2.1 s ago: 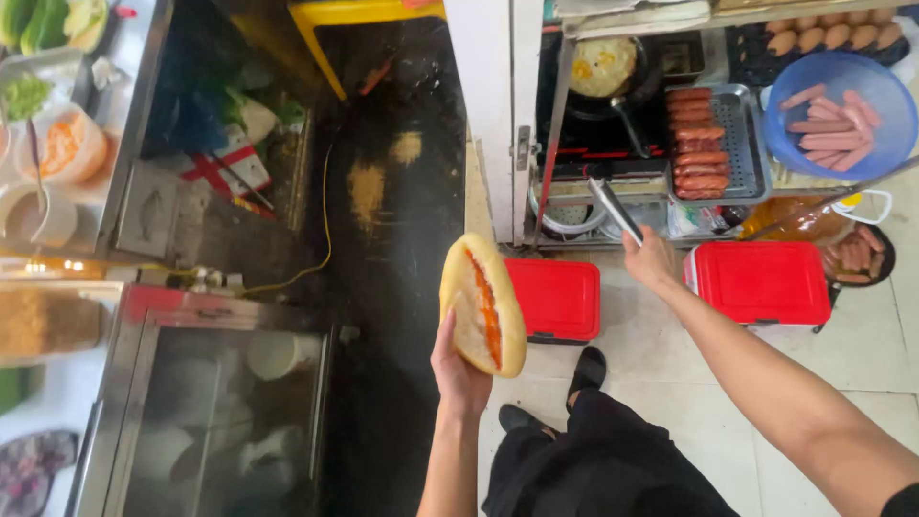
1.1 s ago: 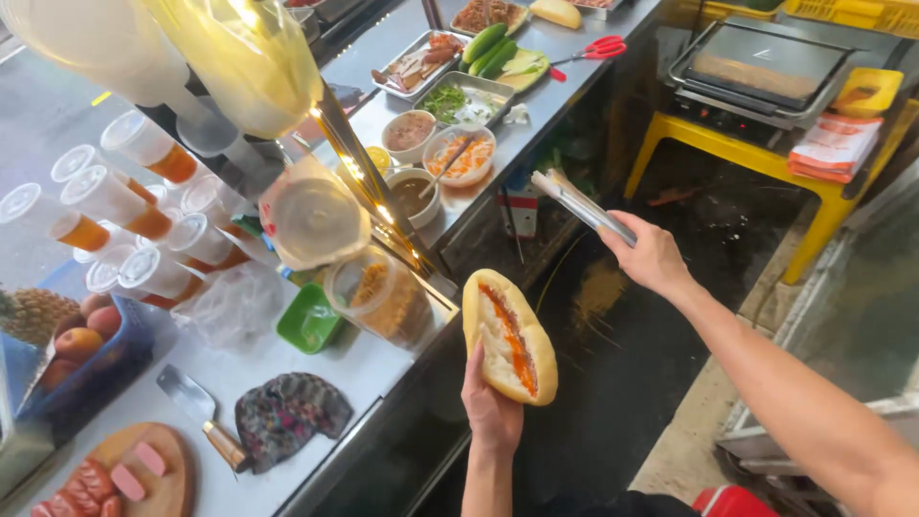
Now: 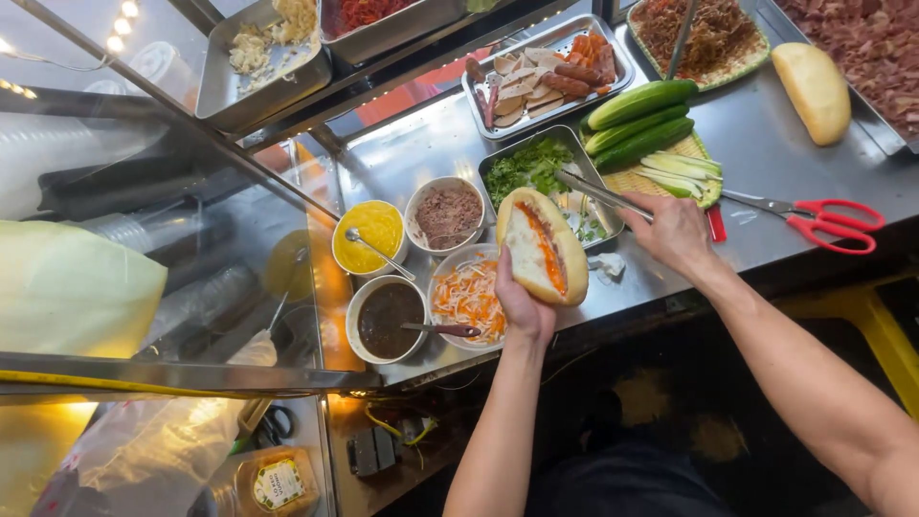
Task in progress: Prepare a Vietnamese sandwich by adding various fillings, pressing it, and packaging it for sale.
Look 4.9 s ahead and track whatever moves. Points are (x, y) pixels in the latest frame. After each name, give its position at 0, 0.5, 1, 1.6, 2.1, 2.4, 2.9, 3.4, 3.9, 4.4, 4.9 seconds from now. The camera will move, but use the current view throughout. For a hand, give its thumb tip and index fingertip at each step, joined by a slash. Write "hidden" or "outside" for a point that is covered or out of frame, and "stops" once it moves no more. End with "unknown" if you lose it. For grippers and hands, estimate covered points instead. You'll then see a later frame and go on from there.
split baguette sandwich: (543, 246) (539, 180) (602, 203) (568, 235) (563, 228) (550, 223) (568, 197) (557, 152) (545, 201) (607, 152) (604, 195)
metal tongs: (606, 194) (633, 209) (679, 190) (662, 163) (572, 148) (583, 153) (623, 121) (651, 151) (615, 141) (686, 171) (729, 142)
first bunch of green herbs: (538, 165) (534, 166) (619, 184) (563, 232) (557, 223) (544, 218) (562, 193) hidden hidden hidden hidden
second bunch of green herbs: hidden hidden hidden hidden hidden (533, 137) (560, 120) (548, 119) (538, 199) (601, 148) (598, 192)
left hand: (503, 250)/(521, 228) (505, 197)/(520, 172) (565, 227)/(578, 200) (533, 253)/(543, 225) (524, 243)/(538, 216) (513, 241)/(527, 217) (533, 211)/(545, 188) (523, 172)/(536, 150) (509, 218)/(520, 196) (569, 164)/(585, 143) (566, 202)/(583, 179)
right hand: (622, 211)/(627, 192) (659, 241)/(667, 203) (714, 228)/(712, 187) (690, 181)/(687, 160) (590, 168)/(595, 142) (594, 166)/(595, 149) (642, 132)/(648, 117) (684, 171)/(681, 137) (630, 154)/(634, 136) (710, 202)/(713, 167) (752, 166)/(761, 139)

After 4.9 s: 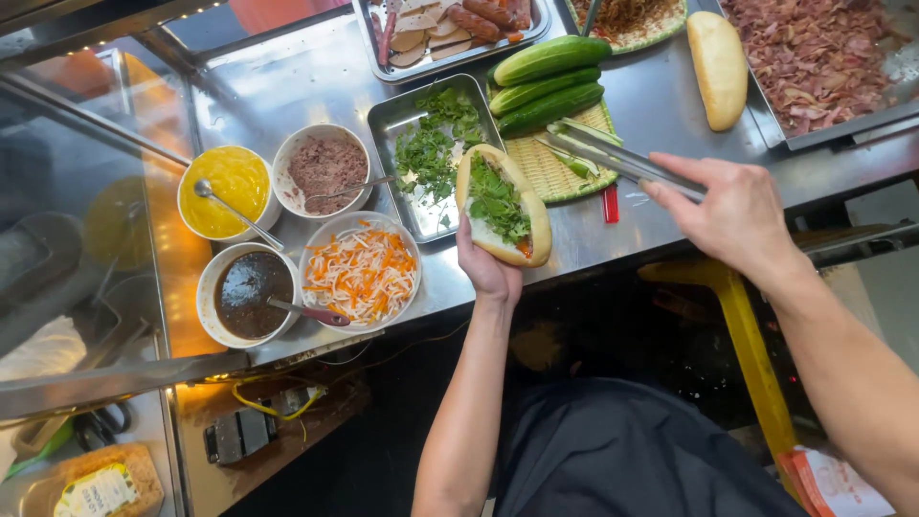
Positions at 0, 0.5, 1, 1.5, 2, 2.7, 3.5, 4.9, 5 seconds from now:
split baguette sandwich: (503, 205) (506, 221) (506, 210) (478, 227) (397, 286) outside outside outside outside
metal tongs: (625, 159) (616, 157) (577, 197) (569, 163) (510, 267) outside outside outside outside
second bunch of green herbs: (497, 201) (498, 218) (505, 219) (474, 228) (392, 285) outside outside outside outside
pale cucumber slice: (572, 148) (548, 153) (509, 194) (462, 223) (376, 273) outside outside outside outside
left hand: (461, 217)/(480, 187) (471, 239)/(479, 209) (478, 238)/(479, 211) (453, 253)/(455, 223) (370, 335)/(367, 284) outside outside outside outside
right hand: (647, 189)/(657, 155) (649, 169)/(643, 151) (609, 209)/(602, 186) (598, 173)/(591, 151) (564, 282)/(541, 241) outside outside outside outside

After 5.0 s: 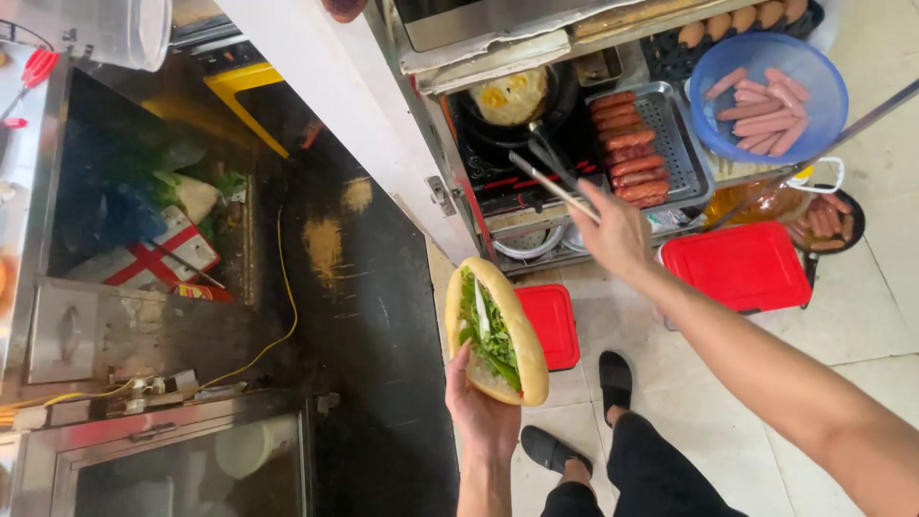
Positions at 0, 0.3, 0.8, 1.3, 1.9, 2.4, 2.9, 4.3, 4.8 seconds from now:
split baguette sandwich: (495, 332) (526, 300) (559, 264) (565, 243) (580, 149) (599, 140) (570, 176) (523, 121) (528, 121)
metal tongs: (556, 178) (533, 104) (587, 77) (573, 77) (553, 91) (554, 93) (559, 71) (582, 60) (603, 118)
second bunch of green herbs: (490, 333) (521, 301) (556, 264) (560, 244) (576, 153) (592, 142) (565, 176) (519, 118) hidden
pale cucumber slice: (481, 310) (513, 281) (548, 245) (553, 225) (571, 135) (591, 121) (558, 161) (509, 107) hidden
fried egg piece: (505, 101) (505, 101) (547, 82) (549, 76) hidden hidden (548, 64) (535, 51) (534, 86)
left hand: (462, 349)/(477, 317) (494, 316)/(506, 287) (534, 275)/(544, 257) (540, 254)/(549, 237) (556, 158)/(566, 140) (570, 148)/(588, 130) (543, 182)/(550, 163) (495, 127)/(503, 111) (499, 142)/(509, 116)
right hand: (571, 212)/(581, 186) (543, 120)/(547, 95) (587, 80)/(592, 67) (573, 81)/(585, 68) (619, 116)/(606, 136) (621, 152)/(611, 140) (568, 77)/(577, 51) (593, 76)/(585, 53) (625, 132)/(619, 99)

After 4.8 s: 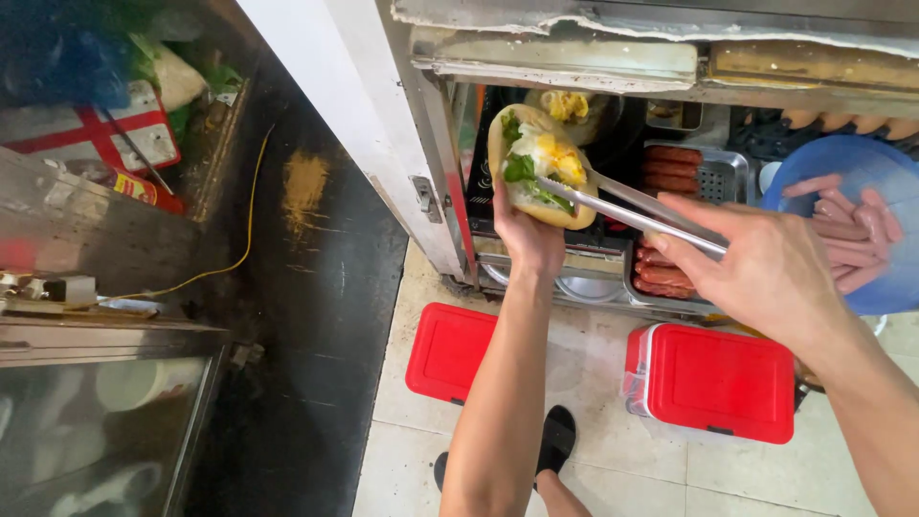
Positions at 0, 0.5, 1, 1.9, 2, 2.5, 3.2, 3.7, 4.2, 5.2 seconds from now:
split baguette sandwich: (541, 167) (550, 176) (528, 178) (520, 175) (523, 171) (539, 152) (126, 423) outside outside outside
metal tongs: (635, 214) (616, 201) (627, 130) (645, 107) (660, 105) (659, 157) outside outside outside outside
fried egg piece: (549, 155) (553, 165) (527, 158) (517, 157) (520, 152) hidden hidden hidden hidden hidden
fried egg piece: (567, 105) (567, 105) (567, 105) (561, 111) (561, 112) (556, 117) (29, 497) outside outside outside
left hand: (496, 181)/(522, 151) (504, 196)/(525, 165) (482, 193)/(505, 161) (482, 176)/(502, 157) (484, 173)/(503, 152) (496, 151)/(518, 123) (36, 503)/(113, 382) outside outside outside
right hand: (656, 247)/(666, 197) (627, 237)/(637, 194) (635, 160)/(656, 128) (633, 110)/(640, 94) (640, 103)/(648, 90) (688, 200)/(707, 154) outside outside outside outside

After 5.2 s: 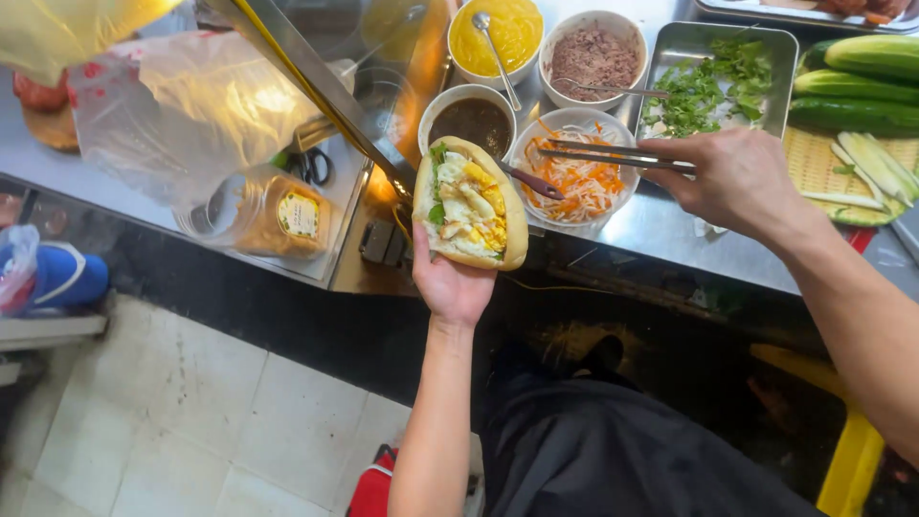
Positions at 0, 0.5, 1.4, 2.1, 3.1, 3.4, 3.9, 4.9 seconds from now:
split baguette sandwich: (471, 204) (463, 193) (520, 196) (535, 192) (540, 198) (471, 222) (438, 256) (463, 227)
metal tongs: (617, 155) (614, 174) (596, 192) (620, 192) (595, 202) (721, 165) (718, 156) (718, 156)
fried egg piece: (472, 201) (467, 190) (530, 201) (544, 198) (547, 203) (478, 224) (444, 259) (468, 230)
bunch of shredded pickled carrot and radish: (560, 161) (550, 164) (511, 156) (542, 190) (548, 197) (472, 216) (437, 249) (464, 222)
metal ladle with dark red handle: (521, 175) (521, 175) (521, 175) (521, 175) (521, 175) (521, 175) (530, 197) (574, 122)
left hand: (415, 221)/(450, 182) (412, 214)/(446, 176) (464, 215)/(501, 175) (478, 211)/(514, 172) (475, 220)/(518, 177) (427, 265)/(455, 208) (435, 322)/(432, 252) (458, 283)/(460, 220)
right hand: (645, 179)/(637, 147) (643, 197)/(643, 166) (632, 224)/(635, 179) (650, 227)/(654, 181) (634, 247)/(644, 202) (725, 208)/(755, 191) (565, 222)/(575, 177) (670, 99)/(661, 101)

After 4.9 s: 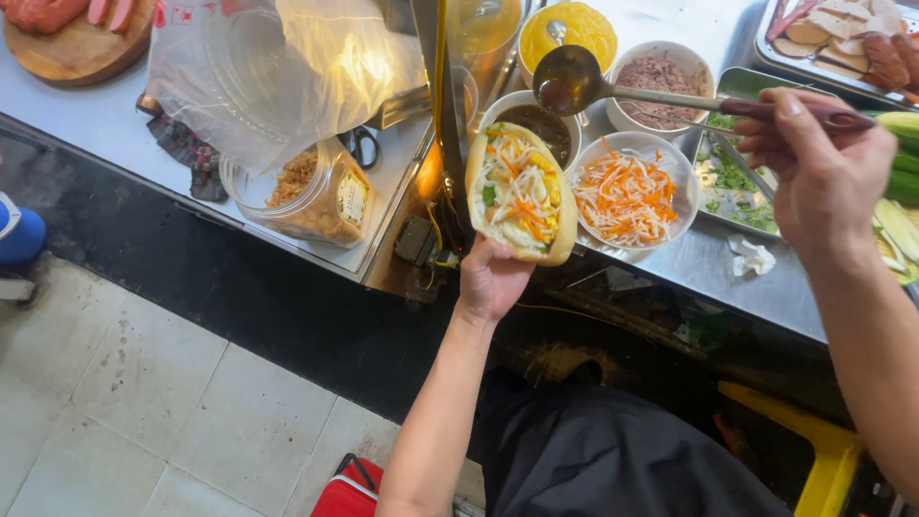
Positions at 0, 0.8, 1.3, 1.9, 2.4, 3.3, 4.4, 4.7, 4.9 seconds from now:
split baguette sandwich: (521, 194) (579, 182) (547, 178) (573, 199) (710, 165) (746, 171) outside outside outside
metal tongs: (750, 169) (750, 169) (750, 169) (750, 169) (845, 180) (909, 197) hidden hidden hidden
fried egg piece: (526, 198) (584, 189) (551, 184) (577, 206) (713, 170) (754, 170) hidden hidden hidden
bunch of shredded pickled carrot and radish: (520, 190) (579, 172) (543, 173) (566, 197) (708, 161) (751, 170) hidden hidden hidden
metal ladle with dark red handle: (696, 101) (716, 95) (730, 131) (651, 187) (651, 187) (651, 187) hidden hidden hidden
left hand: (508, 251)/(515, 187) (556, 266)/(564, 176) (494, 206)/(532, 158) (517, 196)/(569, 167) (656, 153)/(714, 125) (733, 149)/(754, 132) outside outside outside
right hand: (785, 101)/(768, 102) (902, 170)/(858, 161) (816, 173)/(797, 162) (687, 193)/(694, 178) (843, 226)/(863, 211) (901, 244)/outside outside outside outside

